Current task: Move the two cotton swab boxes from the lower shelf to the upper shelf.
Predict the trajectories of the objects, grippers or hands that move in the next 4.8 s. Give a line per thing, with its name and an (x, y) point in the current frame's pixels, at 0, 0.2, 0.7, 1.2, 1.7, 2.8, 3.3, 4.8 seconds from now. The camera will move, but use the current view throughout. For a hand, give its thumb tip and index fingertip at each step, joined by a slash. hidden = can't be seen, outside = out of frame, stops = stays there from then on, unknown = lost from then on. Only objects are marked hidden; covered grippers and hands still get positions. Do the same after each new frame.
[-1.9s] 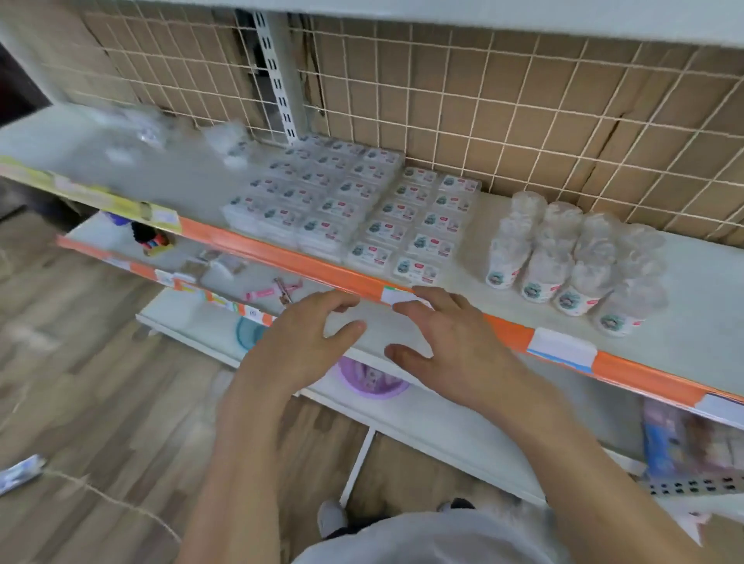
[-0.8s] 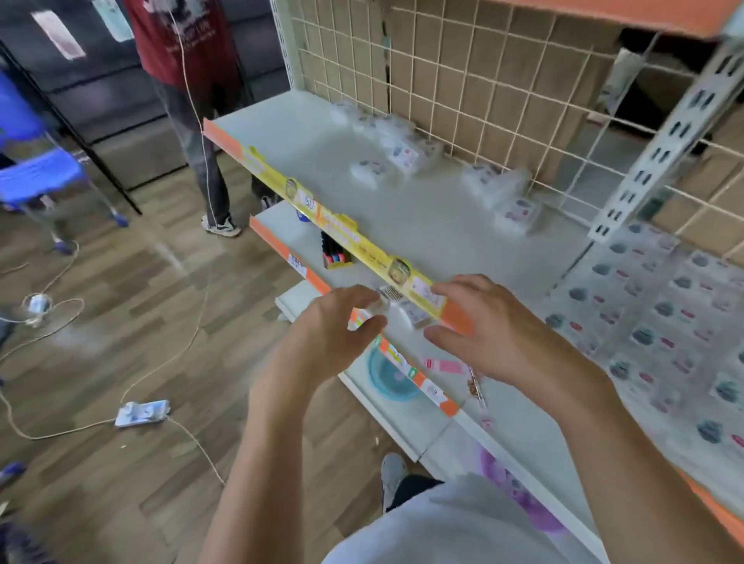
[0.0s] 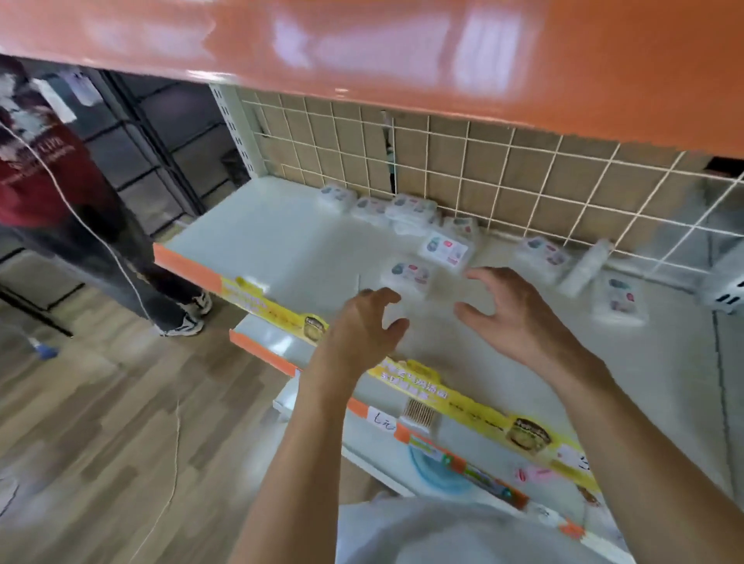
clear cotton swab box: (408, 277) (408, 277) (408, 277) (412, 278) (410, 279) outside outside outside
clear cotton swab box: (446, 250) (446, 250) (440, 246) (458, 260) (479, 288) outside outside outside
left hand: (405, 321)/(399, 296) (393, 303)/(391, 270) (394, 273)/(377, 253) (401, 285)/(391, 256) (397, 282)/(392, 261) outside outside outside
right hand: (458, 308)/(465, 275) (444, 269)/(472, 248) (443, 246)/(476, 252) (458, 266)/(463, 266) (488, 295)/(510, 279) outside outside outside

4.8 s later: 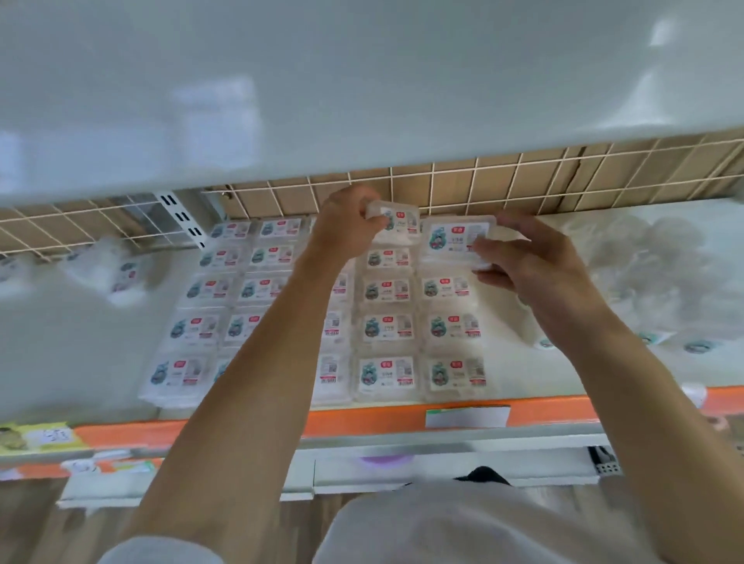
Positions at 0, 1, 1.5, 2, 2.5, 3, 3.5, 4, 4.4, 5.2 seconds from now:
clear cotton swab box: (457, 238) (442, 216) stops
clear cotton swab box: (129, 278) (129, 278) (129, 278) (129, 278) (129, 278) (129, 278) (129, 278) (129, 278) (129, 278) (132, 306)
left hand: (386, 218)/(377, 199) (377, 230)/(372, 215) (374, 230)/(372, 214) (375, 233)/(370, 215) (327, 294)/(312, 276) (195, 397)/(179, 371) outside outside (26, 328)/(26, 312) (83, 266)/(88, 251)
right hand: (476, 238)/(484, 223) (456, 210)/(467, 199) (442, 222)/(457, 213) (438, 222)/(454, 209) (373, 285)/(373, 255) (236, 377)/(231, 327) (11, 452)/(24, 397) (16, 374)/(40, 337) (67, 307)/(94, 268) (92, 333)/(113, 287)

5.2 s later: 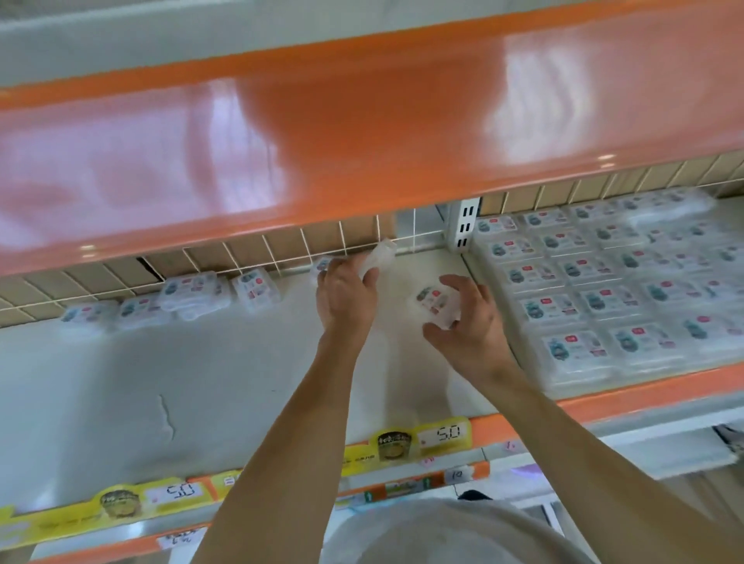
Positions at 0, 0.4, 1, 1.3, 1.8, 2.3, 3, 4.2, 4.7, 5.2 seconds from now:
clear cotton swab box: (377, 261) (390, 301) (382, 303) (366, 328) (355, 345) (355, 338) (564, 292) (732, 218) (698, 223) (683, 228)
clear cotton swab box: (438, 302) (444, 312) (443, 317) (435, 321) (426, 327) (437, 327) (692, 315) outside outside outside
left hand: (374, 268)/(361, 256) (374, 335)/(378, 312) (381, 304)/(352, 300) (365, 316)/(328, 300) (349, 335)/(343, 325) (330, 331)/(337, 314) (546, 282)/(543, 265) (734, 204)/(712, 195) (700, 209)/(673, 205) (702, 241)/(672, 219)
right hand: (429, 328)/(441, 280) (436, 333)/(441, 294) (444, 322)/(462, 297) (439, 329)/(447, 308) (433, 331)/(443, 303) (449, 334)/(452, 303) (731, 329)/(743, 298) outside outside outside

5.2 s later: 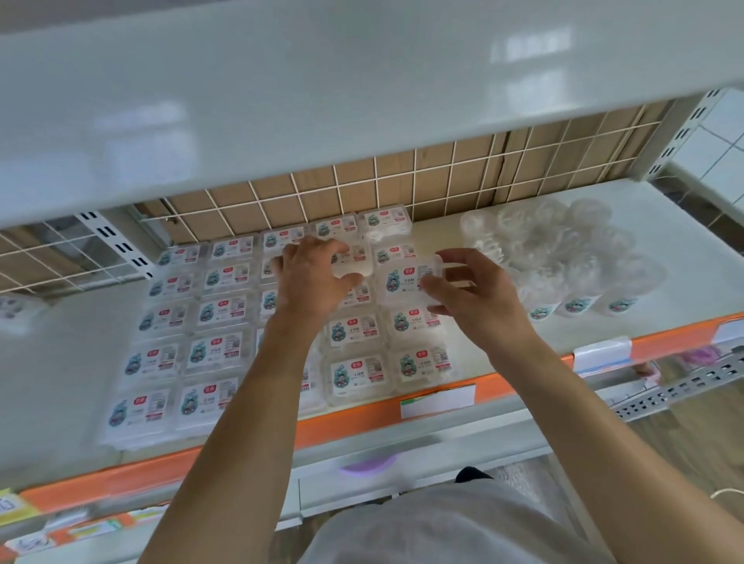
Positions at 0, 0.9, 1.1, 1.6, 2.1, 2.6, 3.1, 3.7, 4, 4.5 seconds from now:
clear cotton swab box: (409, 279) (394, 248) stops
left hand: (359, 274)/(343, 249) (341, 264)/(332, 246) (341, 264)/(333, 244) (343, 264)/(329, 246) (309, 308)/(293, 293) (144, 462)/(120, 442) outside outside outside outside
right hand: (425, 277)/(434, 258) (388, 253)/(405, 246) (391, 250)/(409, 233) (388, 246)/(408, 235) (364, 299)/(370, 273) (204, 447)/(199, 383) outside outside outside outside

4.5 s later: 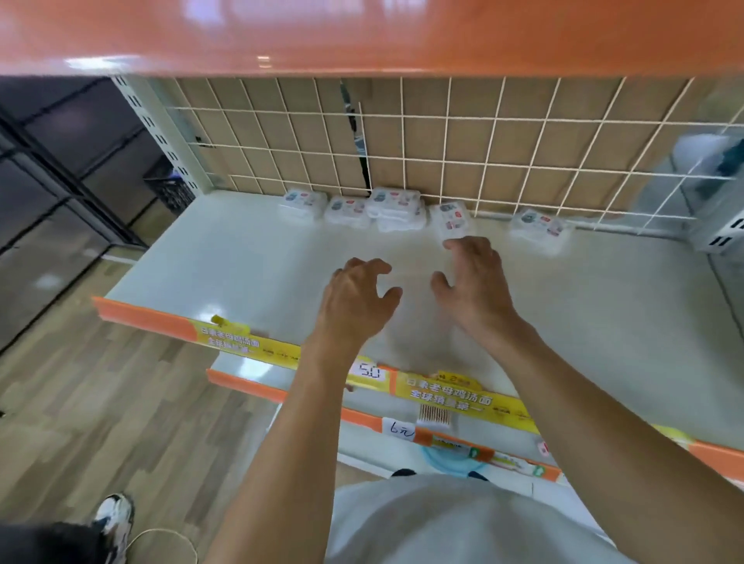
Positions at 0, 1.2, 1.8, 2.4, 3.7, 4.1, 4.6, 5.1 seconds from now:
clear cotton swab box: (394, 202) (402, 208) (415, 238) (522, 319) outside outside outside outside
clear cotton swab box: (451, 220) (449, 262) (488, 273) (663, 356) outside outside outside outside
left hand: (397, 286)/(389, 265) (391, 214)/(382, 205) (395, 235)/(393, 217) (496, 313)/(511, 287) outside outside outside outside
right hand: (440, 277)/(450, 246) (435, 280)/(469, 253) (492, 277)/(516, 256) (674, 379)/(716, 357) outside outside outside outside

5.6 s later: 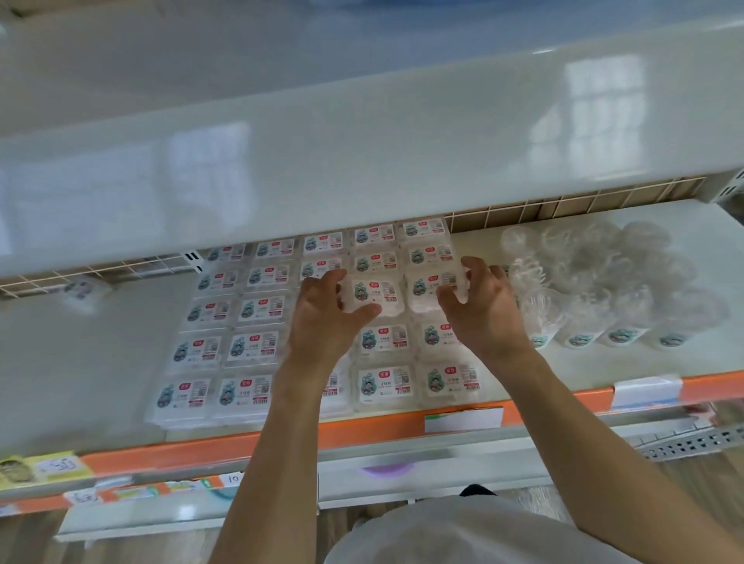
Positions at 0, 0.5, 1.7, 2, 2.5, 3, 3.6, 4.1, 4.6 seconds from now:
left hand: (381, 304)/(345, 269) (381, 304)/(355, 271) (354, 327)/(340, 308) (284, 382)/(269, 356) (18, 544)/(9, 508) outside outside outside outside
right hand: (444, 286)/(459, 262) (445, 294)/(459, 267) (392, 331)/(395, 291) (331, 383)/(328, 338) (99, 501)/(111, 442) outside outside outside outside

